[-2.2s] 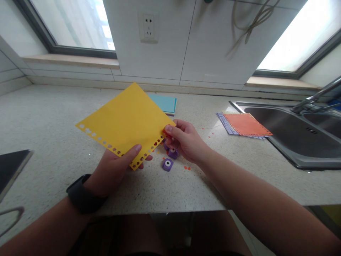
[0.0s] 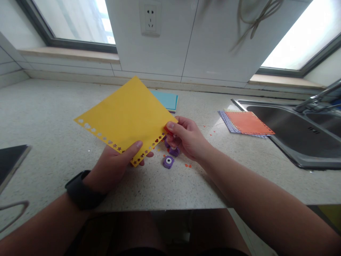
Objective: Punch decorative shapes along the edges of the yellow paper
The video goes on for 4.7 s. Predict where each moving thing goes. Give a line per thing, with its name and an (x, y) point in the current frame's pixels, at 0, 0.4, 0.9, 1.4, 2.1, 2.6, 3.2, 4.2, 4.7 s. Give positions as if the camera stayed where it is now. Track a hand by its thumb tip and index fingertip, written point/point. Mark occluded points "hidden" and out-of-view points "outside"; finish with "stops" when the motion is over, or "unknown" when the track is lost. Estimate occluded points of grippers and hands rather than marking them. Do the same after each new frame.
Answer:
yellow paper sheet: (128, 119) (129, 120) (128, 118) (127, 119) (127, 119) (130, 118) (114, 113) (118, 114) (117, 115)
red craft punch: (169, 129) (169, 130) (169, 128) (182, 114) (176, 131) (167, 139) (164, 145) stops
green craft punch: hidden hidden hidden (172, 127) (172, 127) (172, 127) (172, 127) (170, 131) (182, 111)
left hand: (144, 141)/(145, 138) (144, 142)/(144, 138) (144, 142)/(144, 138) (141, 141)/(142, 138) (137, 139)/(140, 144) (137, 138)/(140, 143) (131, 133)/(131, 134) (132, 133)/(133, 135) (133, 134)/(134, 136)
right hand: (166, 123)/(172, 130) (166, 123)/(172, 129) (166, 123)/(172, 128) (182, 110)/(181, 118) (169, 137)/(171, 137) (167, 140)/(170, 141) (170, 134)/(167, 123) (171, 135)/(166, 131) (175, 117)/(177, 112)

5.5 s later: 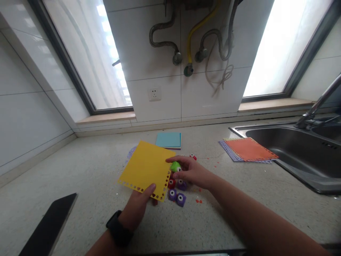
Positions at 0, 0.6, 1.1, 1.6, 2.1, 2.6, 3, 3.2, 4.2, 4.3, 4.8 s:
yellow paper sheet: (148, 169) (160, 194) (170, 196) (170, 200) (169, 202) (168, 201) (168, 203) (168, 204) stops
green craft punch: (176, 167) (183, 176) (194, 148) (193, 163) (192, 167) (190, 167) (188, 169) (188, 170) stops
left hand: (155, 182)/(156, 179) (154, 183)/(159, 178) (159, 185)/(163, 183) (159, 190)/(156, 189) (157, 193)/(154, 190) (160, 190)/(159, 190) (159, 191)/(159, 188) (160, 193)/(159, 191) (160, 195)/(159, 195) stops
right hand: (173, 178)/(167, 162) (186, 189)/(175, 174) (195, 150)/(192, 143) (195, 170)/(193, 159) (193, 174)/(192, 162) (190, 169)/(187, 165) (188, 172)/(185, 166) (188, 173)/(184, 168) (187, 171)/(185, 172) stops

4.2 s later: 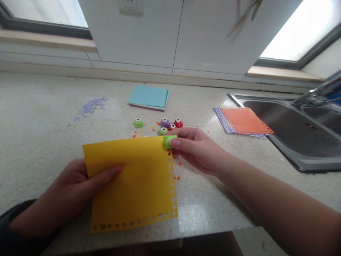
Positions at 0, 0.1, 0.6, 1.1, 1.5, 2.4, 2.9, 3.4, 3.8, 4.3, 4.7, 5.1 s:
yellow paper sheet: (132, 184) (132, 184) (131, 184) (131, 183) (131, 183) (131, 183) (131, 185) (133, 182) (132, 189) (125, 214) (123, 245) (147, 156)
green craft punch: (170, 142) (170, 143) (170, 144) (170, 144) (170, 144) (173, 146) (179, 133) (187, 121) (190, 126) (192, 131) stops
left hand: (120, 170)/(122, 168) (120, 170)/(122, 167) (122, 169)/(122, 168) (122, 170)/(121, 169) (122, 170)/(121, 168) (123, 174)/(119, 169) (119, 172)/(120, 167) (120, 168)/(126, 163) (121, 171)/(128, 170) (123, 185)/(130, 181) (128, 208)/(138, 199) (53, 115)/(110, 136)
right hand: (168, 142)/(165, 142) (167, 143)/(164, 144) (167, 144)/(165, 145) (167, 143)/(166, 145) (167, 143)/(166, 146) (166, 147)/(170, 148) (177, 130)/(178, 136) (181, 121)/(181, 124) (184, 125)/(185, 131) (188, 119)/(185, 119) (161, 178)/(158, 178) (184, 134)/(182, 138)

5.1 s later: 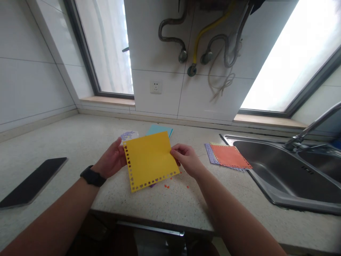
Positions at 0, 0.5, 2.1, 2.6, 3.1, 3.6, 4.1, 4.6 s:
yellow paper sheet: (151, 161) (171, 126) (157, 139) (159, 140) (159, 138) (158, 135) (154, 131) (156, 130)
left hand: (127, 140)/(139, 150) (158, 140)/(161, 146) (152, 142)/(155, 151) (153, 144)/(156, 149) unknown
right hand: (169, 153)/(169, 156) (181, 140)/(183, 142) (170, 148)/(167, 148) (168, 149)/(166, 150) (169, 143)/(167, 146) (171, 146)/(168, 147) (169, 151)/(168, 150) (169, 155)/(168, 156)

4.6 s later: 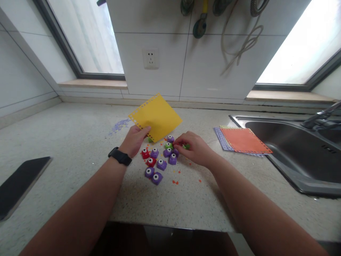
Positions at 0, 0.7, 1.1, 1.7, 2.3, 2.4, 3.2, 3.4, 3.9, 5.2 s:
purple craft punch: (173, 159) (168, 155) (188, 128) (203, 125) (197, 130) (197, 130) (196, 130) (196, 129) (196, 130) (194, 132)
left hand: (153, 126)/(155, 122) (148, 122)/(149, 118) (153, 125)/(152, 119) (156, 130)/(152, 122) stops
right hand: (175, 147)/(174, 147) (172, 157)/(169, 155) (188, 128)/(191, 125) (196, 130)/(205, 120) (189, 136)/(199, 125) (189, 137)/(198, 126) (189, 136)/(197, 126) (189, 136)/(197, 126) (190, 135)/(197, 126) (187, 138)/(194, 128)

